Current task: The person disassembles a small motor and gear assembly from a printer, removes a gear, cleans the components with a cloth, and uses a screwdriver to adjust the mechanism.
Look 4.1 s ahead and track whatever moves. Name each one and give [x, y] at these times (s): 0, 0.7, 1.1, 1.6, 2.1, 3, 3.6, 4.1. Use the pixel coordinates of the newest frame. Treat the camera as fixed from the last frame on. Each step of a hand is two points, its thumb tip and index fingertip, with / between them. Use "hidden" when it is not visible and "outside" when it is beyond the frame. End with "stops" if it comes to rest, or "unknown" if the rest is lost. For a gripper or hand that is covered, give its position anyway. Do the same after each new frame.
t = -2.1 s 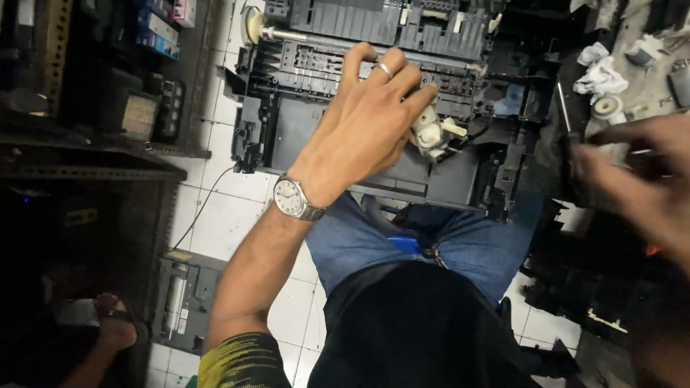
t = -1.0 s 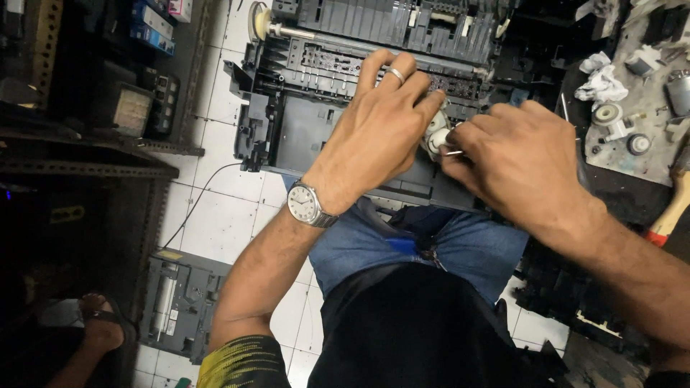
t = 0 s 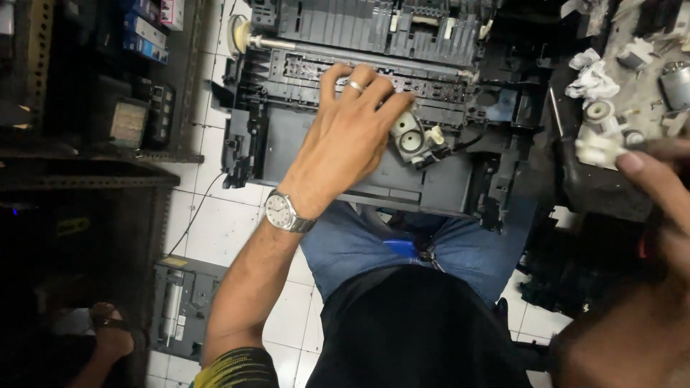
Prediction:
white plastic spool-shaped gear: [598, 151] [589, 182] [570, 174] [531, 176] [517, 185] [505, 182] [505, 186] [514, 190]
metal tweezers: hidden hidden hidden [577, 184] [571, 195] [551, 188] [546, 187] [561, 191]
left hand: [372, 120]/[408, 98] [372, 153]/[404, 103] [378, 171]/[378, 155] [462, 203]/[456, 190] [504, 205]/[501, 168] [497, 197]/[495, 167] [496, 202]/[500, 172] [475, 226]/[468, 184]
right hand: [628, 154]/[639, 154] [617, 190]/[627, 190] [592, 181]/[597, 184] [556, 182]/[557, 181] [541, 185]/[537, 192] [518, 190]/[526, 182] [525, 188]/[527, 187] [539, 190]/[541, 189]

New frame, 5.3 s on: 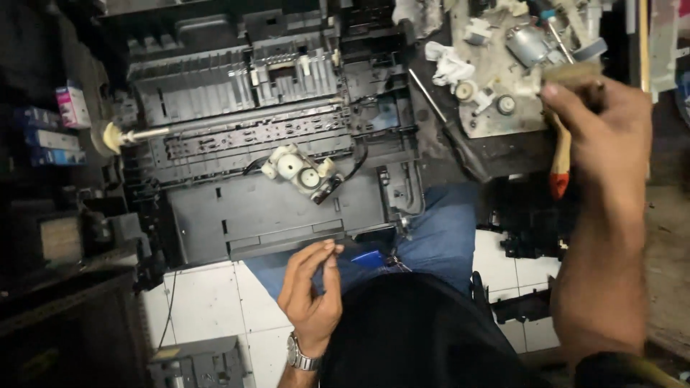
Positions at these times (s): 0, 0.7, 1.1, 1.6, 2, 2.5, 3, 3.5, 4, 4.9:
white plastic spool-shaped gear: [528, 84] [496, 51] [492, 59] stops
metal tweezers: hidden hidden hidden [555, 78] [532, 93] hidden hidden hidden hidden hidden
crumpled white cloth: [447, 64] [447, 64] [447, 64] [447, 64] [447, 64] [447, 64] [445, 61] [450, 49] [317, 129] [257, 158]
left hand: [328, 258]/[330, 248] [315, 260]/[318, 251] [316, 257]/[320, 247] [312, 255]/[314, 245] [295, 250]/[288, 243] [281, 250]/[280, 250] [266, 213]/[247, 161] [237, 199]/[246, 140] [280, 210]/[280, 231] [284, 201]/[284, 210]
right hand: [544, 89]/[548, 93] [511, 49]/[519, 49] [506, 55]/[521, 58] [569, 69]/[553, 70] [524, 106]/[531, 81] [508, 85]/[516, 67] [450, 79]/[443, 66] [450, 50]/[443, 31] [331, 149]/[309, 125] [257, 163]/[257, 151]

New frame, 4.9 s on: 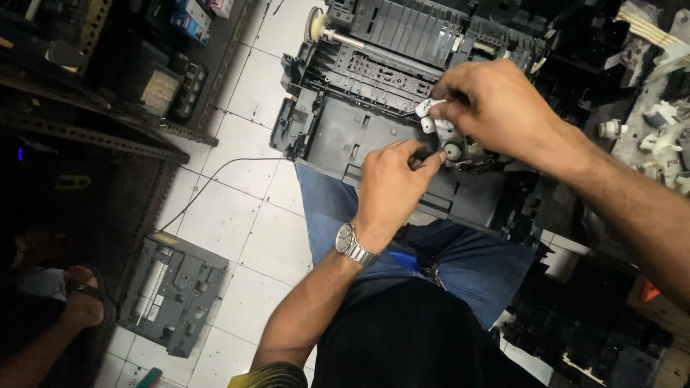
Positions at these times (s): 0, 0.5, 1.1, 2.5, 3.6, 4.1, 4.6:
crumpled white cloth: [430, 109] [432, 124] [444, 113] [442, 121] [435, 152] [484, 156] [458, 159]
left hand: [442, 154]/[427, 163] [443, 154]/[423, 173] [443, 154]/[422, 172] [423, 138]/[418, 125] [436, 113]/[427, 112] [451, 124]/[444, 102] [450, 130]/[443, 107]
right hand: [433, 111]/[438, 103] [451, 132]/[444, 124] [460, 119]/[457, 112] [478, 142]/[460, 120] [474, 149]/[441, 153] [509, 168]/[495, 155] [469, 189]/[459, 163]

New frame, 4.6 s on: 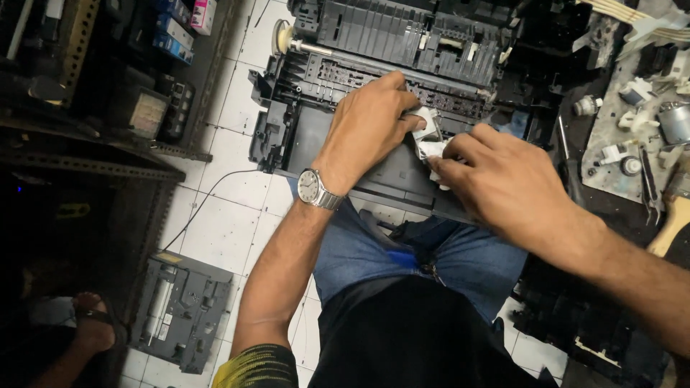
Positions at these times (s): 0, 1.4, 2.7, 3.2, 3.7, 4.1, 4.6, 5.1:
crumpled white cloth: [434, 156] [444, 168] [452, 161] [453, 162] [456, 155] [512, 127] [469, 159] [469, 162]
left hand: [425, 128]/[416, 105] [423, 128]/[408, 112] [423, 132]/[412, 108] [428, 129]/[414, 120] [430, 142]/[411, 123] stops
right hand: [448, 185]/[436, 159] [456, 186]/[445, 164] [475, 185]/[456, 167] [471, 183]/[460, 164] [470, 182]/[476, 169] [522, 156]/[512, 134] [466, 171]/[476, 155] [463, 166]/[479, 146]

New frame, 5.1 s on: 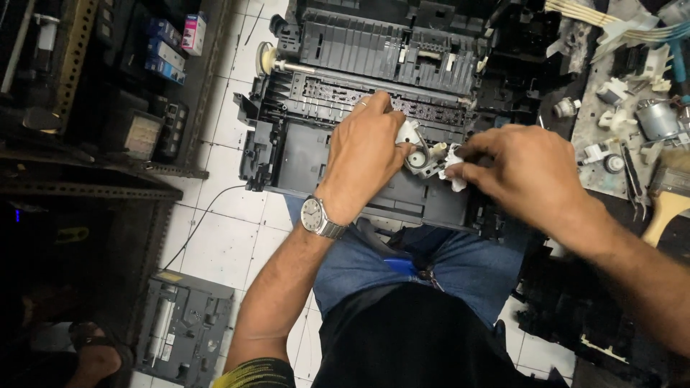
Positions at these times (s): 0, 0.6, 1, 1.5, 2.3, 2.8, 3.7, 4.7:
grey and white gear housing assembly: [418, 152] [421, 150] [421, 151] [421, 151] [418, 151] [418, 152] [420, 152] [420, 127]
crumpled white cloth: [454, 169] [487, 143] [451, 160] [471, 143] [440, 171] [441, 170] [499, 138] [568, 192]
left hand: [415, 152]/[398, 132] [419, 151]/[399, 130] [419, 152]/[398, 129] [413, 149]/[401, 127] [412, 148]/[400, 126] [411, 149]/[400, 127] [414, 148]/[398, 126] [423, 126]/[399, 93]
right hand: [448, 174]/[462, 153] [485, 147]/[487, 136] [450, 166]/[457, 151] [472, 146]/[476, 141] [454, 181]/[456, 187] [453, 181]/[456, 183] [502, 154]/[511, 137] [584, 199]/[605, 181]

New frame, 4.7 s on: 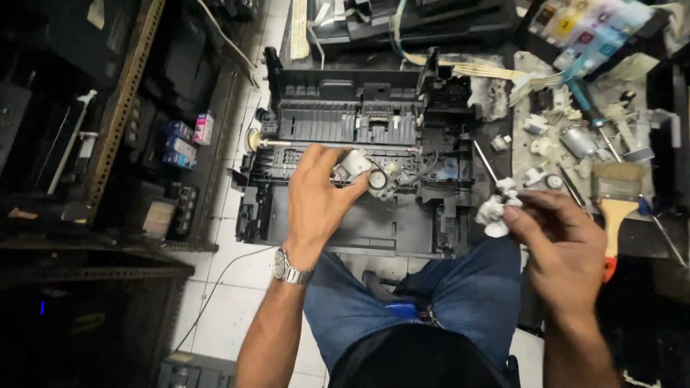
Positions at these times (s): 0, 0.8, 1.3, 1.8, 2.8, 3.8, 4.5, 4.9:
grey and white gear housing assembly: [369, 175] [391, 162] [387, 162] [393, 156] [395, 153] [406, 157] [410, 171] [418, 170]
crumpled white cloth: [497, 209] [435, 172] [414, 164] [431, 163] [437, 155] [473, 158] [444, 182] [461, 159]
left hand: [369, 174]/[348, 152] [382, 165]/[361, 147] [384, 161]/[369, 154] [388, 159]/[368, 149] [392, 155]/[365, 140] [398, 161]/[379, 135] [407, 186]/[391, 149] [410, 185]/[393, 145]
right hand: [510, 213]/[522, 196] [441, 180]/[447, 160] [405, 182]/[418, 167] [421, 183]/[429, 174] [442, 166]/[446, 157] [474, 185]/[476, 167] [446, 191]/[443, 181] [463, 167]/[461, 154]

